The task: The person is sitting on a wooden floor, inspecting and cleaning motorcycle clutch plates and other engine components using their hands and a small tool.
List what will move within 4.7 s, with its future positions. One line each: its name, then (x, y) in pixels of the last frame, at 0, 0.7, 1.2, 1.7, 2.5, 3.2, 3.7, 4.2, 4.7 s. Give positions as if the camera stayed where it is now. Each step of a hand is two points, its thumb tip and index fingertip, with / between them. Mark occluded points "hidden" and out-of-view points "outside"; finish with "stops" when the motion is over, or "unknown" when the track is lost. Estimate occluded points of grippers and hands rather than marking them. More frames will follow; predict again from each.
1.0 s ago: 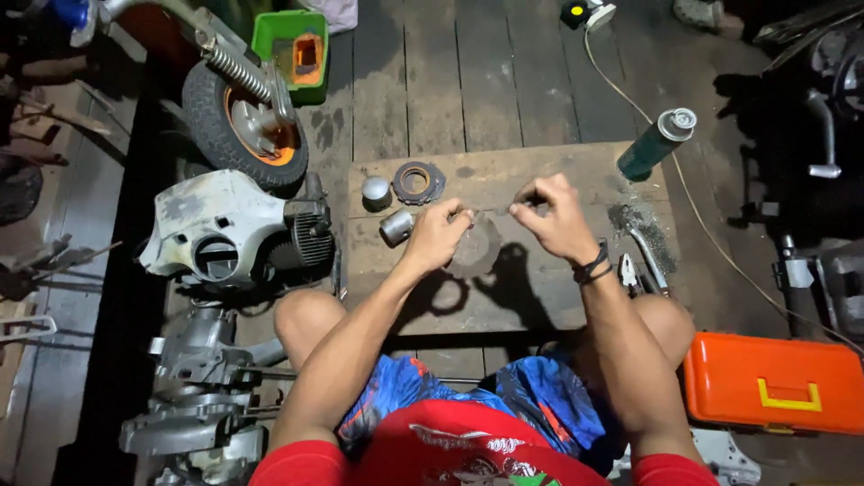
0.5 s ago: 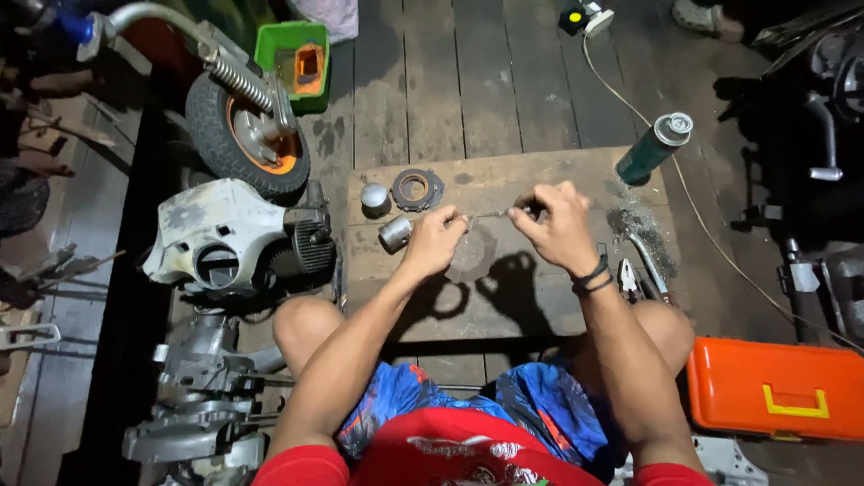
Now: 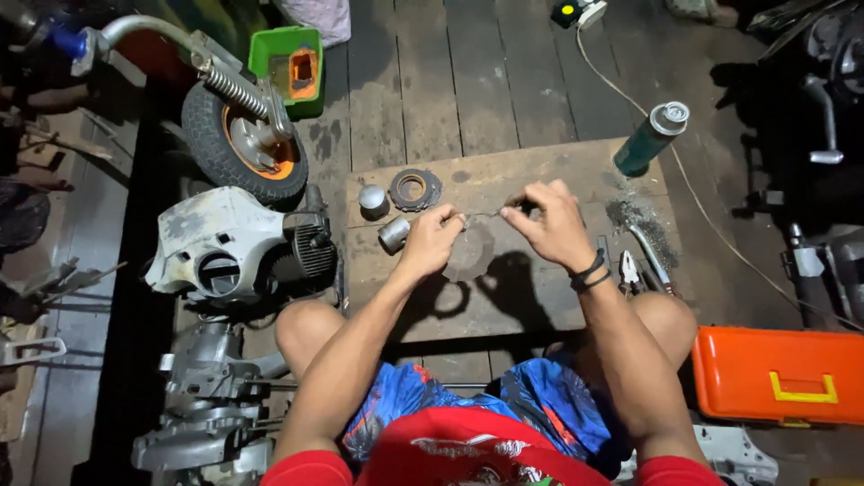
ring-shaped metal clutch plate: (464, 250) (464, 254) (464, 254) (457, 247) (452, 241) (457, 251) (448, 240) (442, 242) (450, 242)
left hand: (463, 219)/(463, 229) (465, 224)/(462, 235) (466, 225)/(468, 234) (460, 220)/(460, 230) (452, 208)/(452, 218) (461, 222)/(459, 233) (449, 215)/(451, 226) (441, 207)/(439, 222) (448, 212)/(447, 225)
right hand: (505, 212)/(511, 209) (500, 216)/(504, 211) (496, 224)/(502, 218) (497, 224)/(503, 219) (498, 220)/(504, 218) (495, 221)/(501, 220) (492, 224)/(498, 220) (487, 222)/(493, 219) (491, 217)/(497, 216)

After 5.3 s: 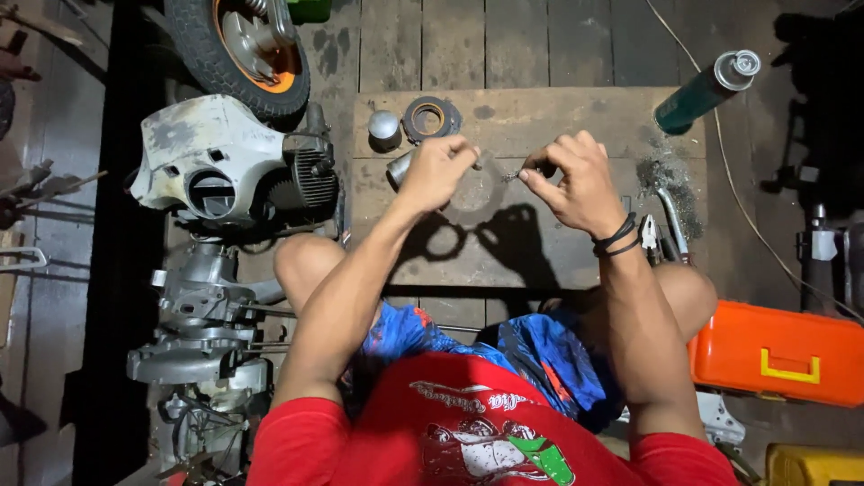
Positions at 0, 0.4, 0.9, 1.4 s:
ring-shaped metal clutch plate: (471, 189) (473, 177) (473, 165) (475, 174)
left hand: (473, 157)/(475, 169) (477, 149)/(477, 163) (469, 135)/(471, 150) (465, 137)/(472, 152)

